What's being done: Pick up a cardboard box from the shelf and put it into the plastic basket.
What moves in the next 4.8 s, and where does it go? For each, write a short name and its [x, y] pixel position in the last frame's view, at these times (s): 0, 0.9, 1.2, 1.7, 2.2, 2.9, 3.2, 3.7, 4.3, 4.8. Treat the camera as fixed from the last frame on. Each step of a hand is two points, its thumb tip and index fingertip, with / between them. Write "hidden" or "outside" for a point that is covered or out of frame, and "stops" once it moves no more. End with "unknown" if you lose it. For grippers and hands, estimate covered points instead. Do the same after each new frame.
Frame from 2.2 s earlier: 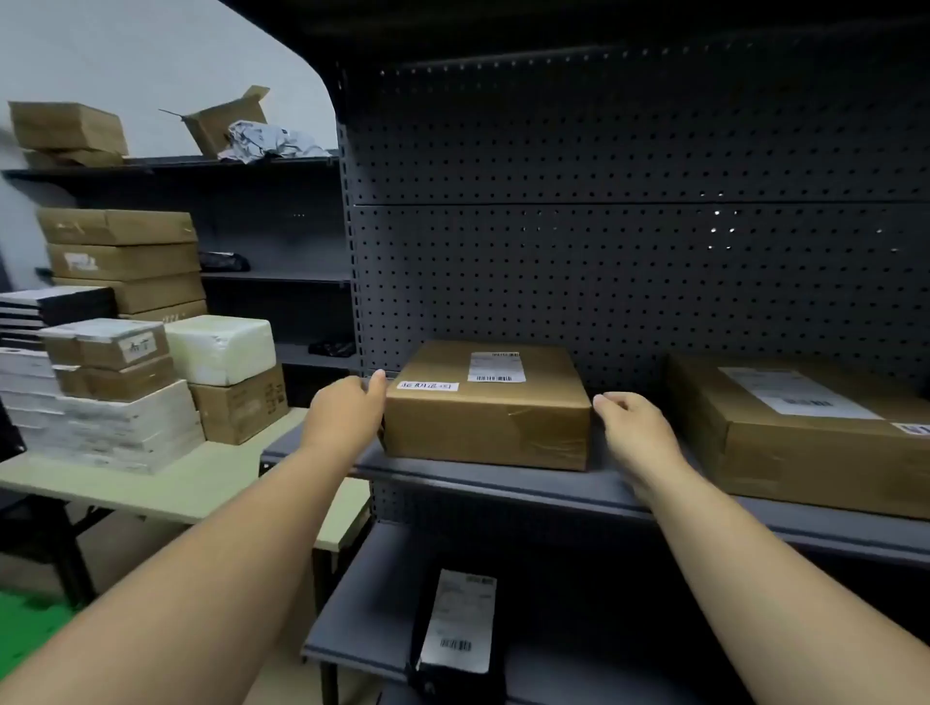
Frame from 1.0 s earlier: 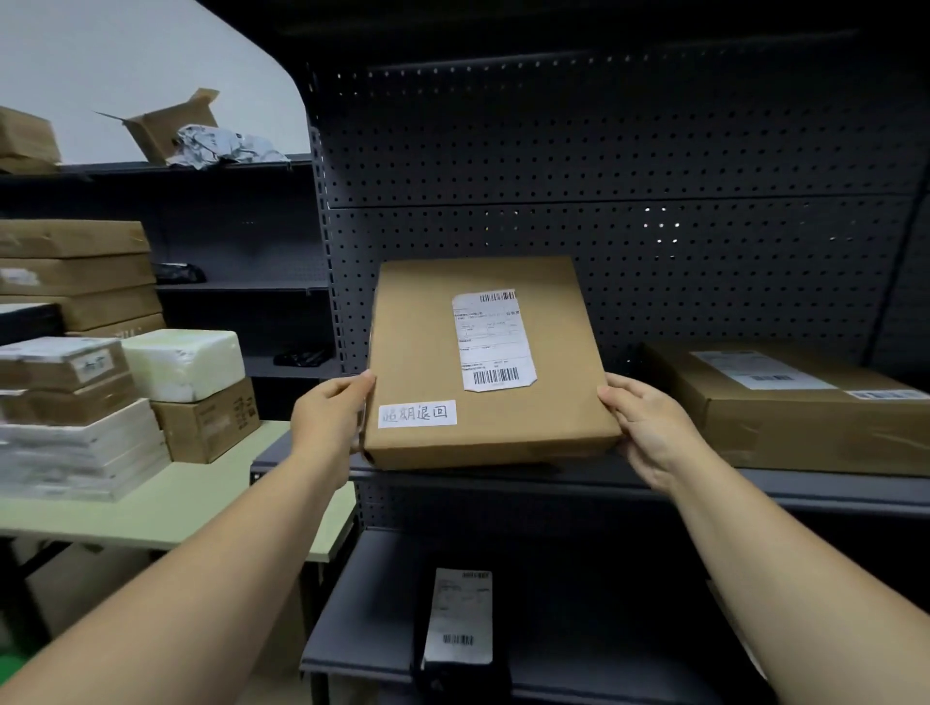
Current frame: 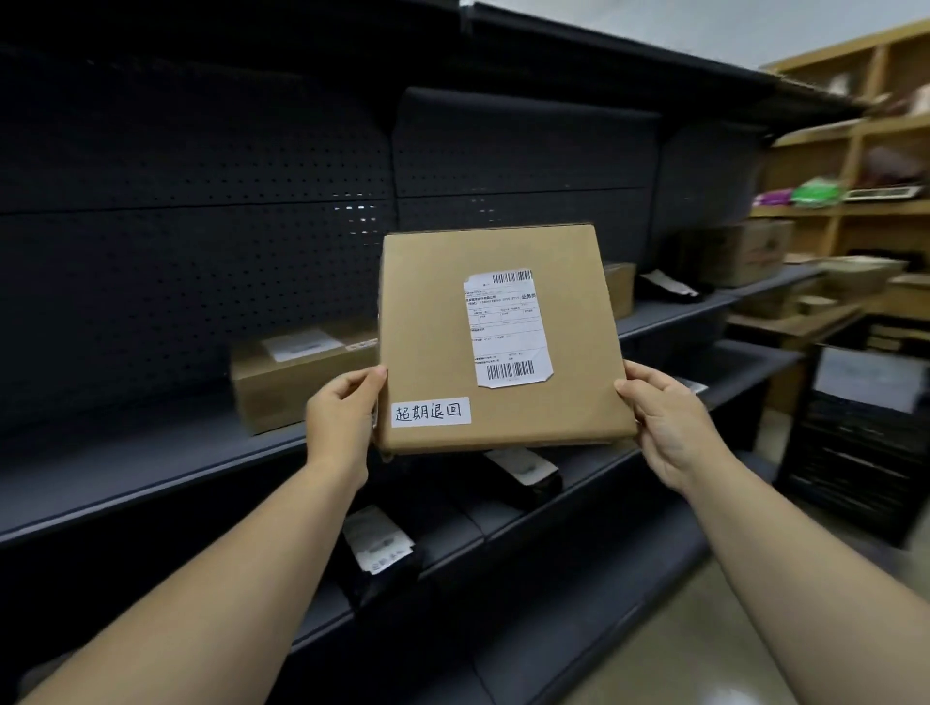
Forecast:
flat cardboard box with handwritten sticker at lower left: [503, 339] [809, 304] [854, 311] [911, 278] [926, 277] [909, 286] [907, 306] [910, 326] [905, 346] [900, 365]
left hand: [381, 366]/[389, 373] [709, 305]/[713, 310] [757, 310]/[759, 310] [825, 281]/[828, 282] [847, 280]/[848, 282] [843, 281]/[844, 285] [845, 302]/[846, 306] [851, 323]/[852, 327] [847, 341]/[851, 344] [844, 361]/[847, 364]
right hand: [613, 382]/[603, 360] [915, 357]/[914, 340] outside outside outside outside outside outside outside outside

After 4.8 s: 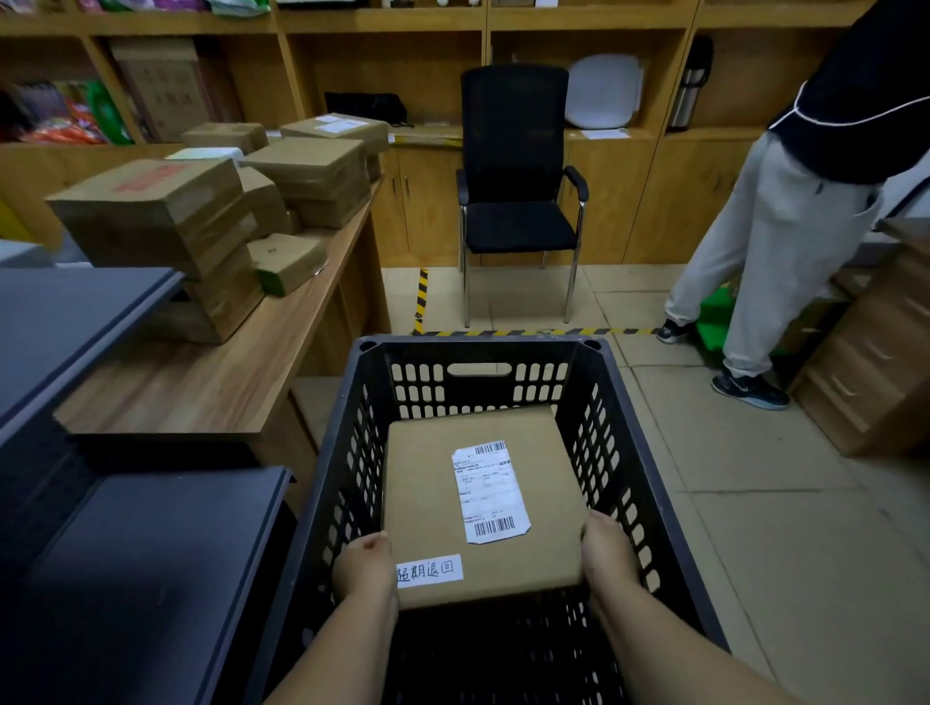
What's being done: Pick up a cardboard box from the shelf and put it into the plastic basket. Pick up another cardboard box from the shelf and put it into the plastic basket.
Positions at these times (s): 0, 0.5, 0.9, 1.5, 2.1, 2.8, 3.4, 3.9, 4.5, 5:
flat cardboard box with handwritten sticker at lower left: [484, 503] [484, 501] [486, 509] [485, 512] [475, 532] [475, 532] [475, 532] [475, 532] hidden hidden
left hand: [381, 537]/[390, 534] [392, 530]/[402, 525] [396, 535]/[405, 531] [397, 534]/[403, 534] [400, 519]/[392, 513] outside unknown
right hand: [577, 523]/[559, 518] [569, 528]/[557, 515] [567, 534]/[551, 529] [572, 538]/[564, 527] [553, 521]/[552, 498] outside/[468, 661] unknown

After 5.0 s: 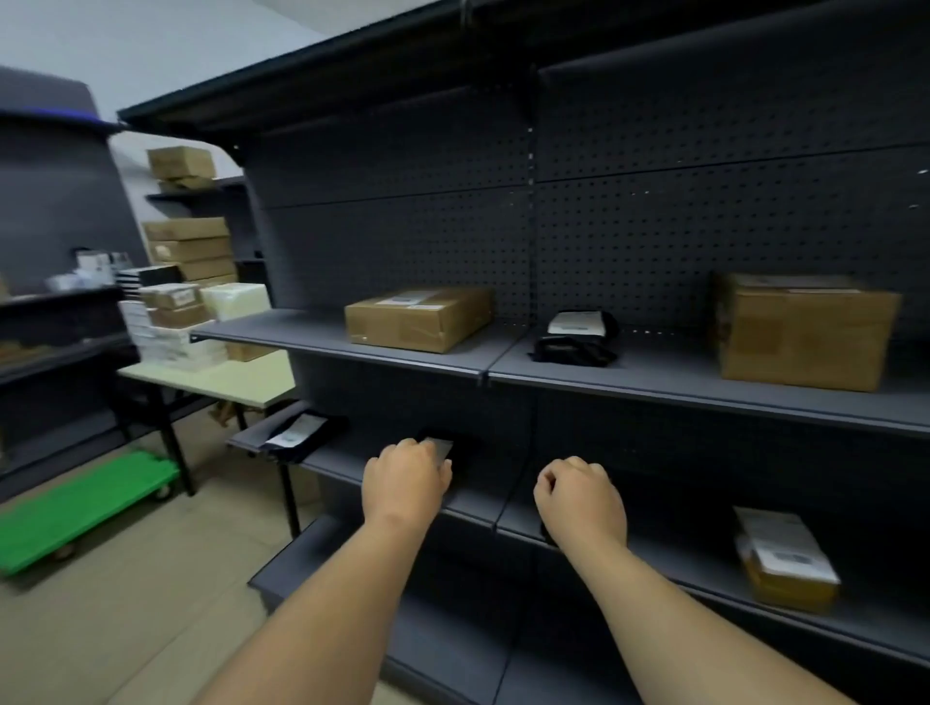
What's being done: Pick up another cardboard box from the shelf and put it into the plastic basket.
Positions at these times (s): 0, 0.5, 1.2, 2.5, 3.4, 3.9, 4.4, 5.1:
flat cardboard box with handwritten sticker at lower right: [420, 317] [420, 317] [420, 317] [420, 321] [412, 299] [463, 310] [686, 377] outside
left hand: [443, 450]/[426, 457] [362, 392]/[346, 401] [380, 299]/[371, 308] [381, 290]/[376, 304] [352, 291]/[356, 296] [393, 301]/[398, 306] [581, 337]/[581, 345] outside
right hand: [546, 466]/[541, 476] [436, 394]/[435, 401] [457, 312]/[459, 316] [452, 297]/[451, 307] [450, 296]/[464, 296] [515, 323]/[532, 317] [802, 435]/[831, 436] unknown

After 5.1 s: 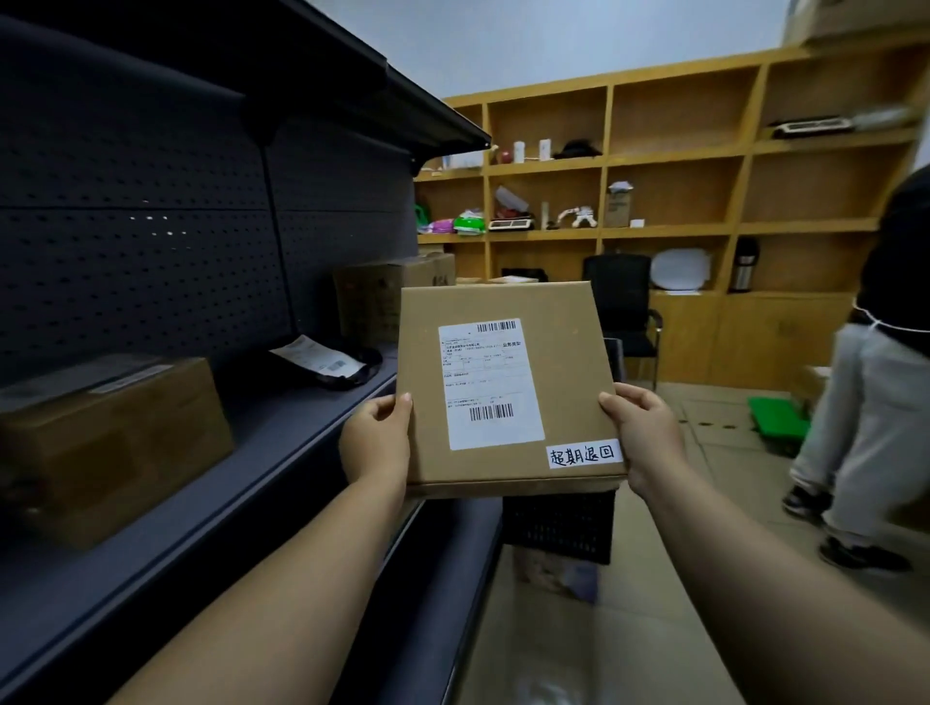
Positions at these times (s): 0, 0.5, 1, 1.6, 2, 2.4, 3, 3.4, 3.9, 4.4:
flat cardboard box with handwritten sticker at lower right: [509, 388] [551, 366] [571, 323] [569, 321] [569, 333] [567, 348] [566, 369] [567, 381] stops
left hand: [400, 390]/[401, 396] [470, 359]/[470, 365] [513, 317]/[510, 322] [522, 313]/[522, 319] [528, 324]/[529, 330] [527, 343]/[530, 347] [527, 364]/[530, 369] [531, 375]/[534, 380] [531, 378]/[532, 383] [537, 367]/[531, 370]
right hand: [601, 392]/[606, 385] [622, 367]/[631, 364] [622, 320]/[628, 321] [609, 317]/[616, 318] [603, 334]/[608, 335] [601, 351]/[599, 348] [601, 369]/[600, 371] [602, 382]/[600, 384] [601, 385]/[601, 384] [595, 373]/[600, 375]

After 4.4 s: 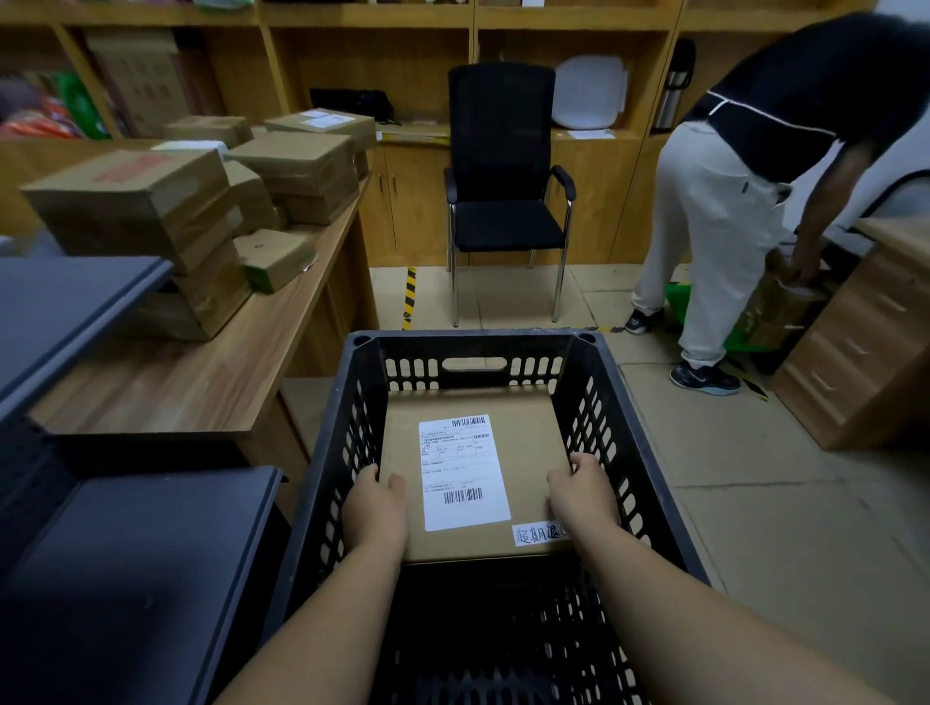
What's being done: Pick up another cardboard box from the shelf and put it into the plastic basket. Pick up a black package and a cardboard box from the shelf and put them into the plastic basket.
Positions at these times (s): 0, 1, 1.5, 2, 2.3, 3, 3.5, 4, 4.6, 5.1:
left hand: [389, 469]/[374, 462] [360, 587]/[319, 595] unknown
right hand: [558, 472]/[564, 455] [527, 522]/[508, 484] unknown

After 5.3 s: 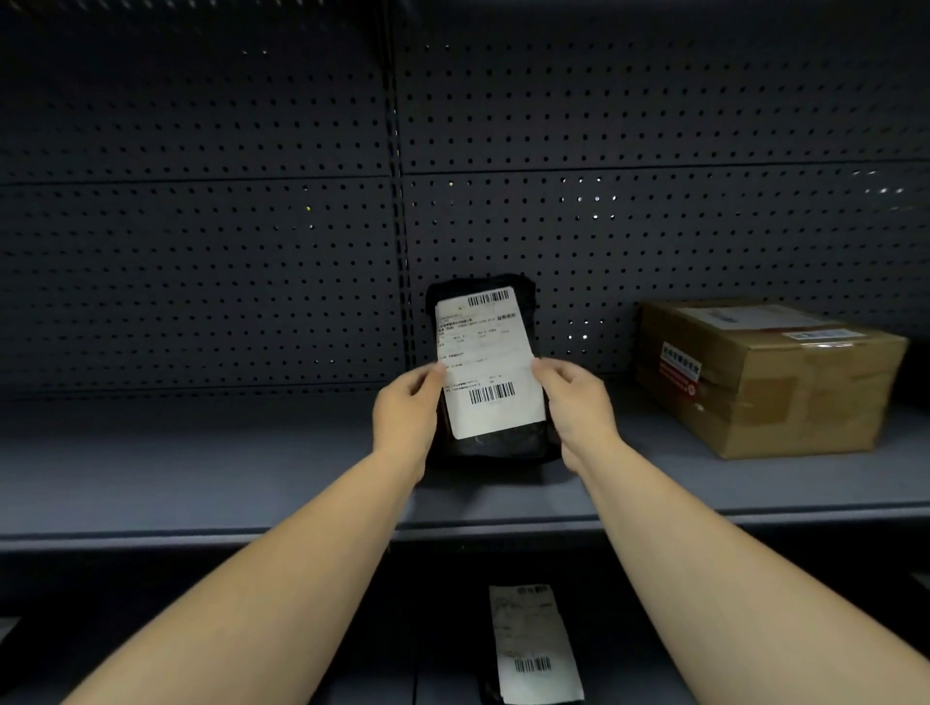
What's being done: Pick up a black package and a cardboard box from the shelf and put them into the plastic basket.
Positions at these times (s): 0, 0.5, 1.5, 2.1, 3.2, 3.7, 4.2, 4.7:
black plastic package with white label: [488, 371] [502, 356] [501, 418] [501, 423] [493, 416] stops
small taped cube-shaped cardboard box: [767, 378] [767, 378] [767, 378] [767, 378] [767, 378] [760, 380] [758, 375] [801, 353]
left hand: [439, 363]/[451, 364] [453, 361]/[462, 347] [460, 391]/[456, 406] [456, 394]/[452, 410] [672, 307]/[636, 324] [715, 308]/[710, 342] [725, 316]/[715, 332] [766, 332]/[744, 330]
right hand: [534, 360]/[527, 359] [552, 361]/[553, 349] [531, 396]/[538, 402] [533, 394]/[536, 407] [764, 303]/[763, 299] [844, 306]/[843, 307] [852, 318]/[836, 336] [924, 338]/[927, 344]

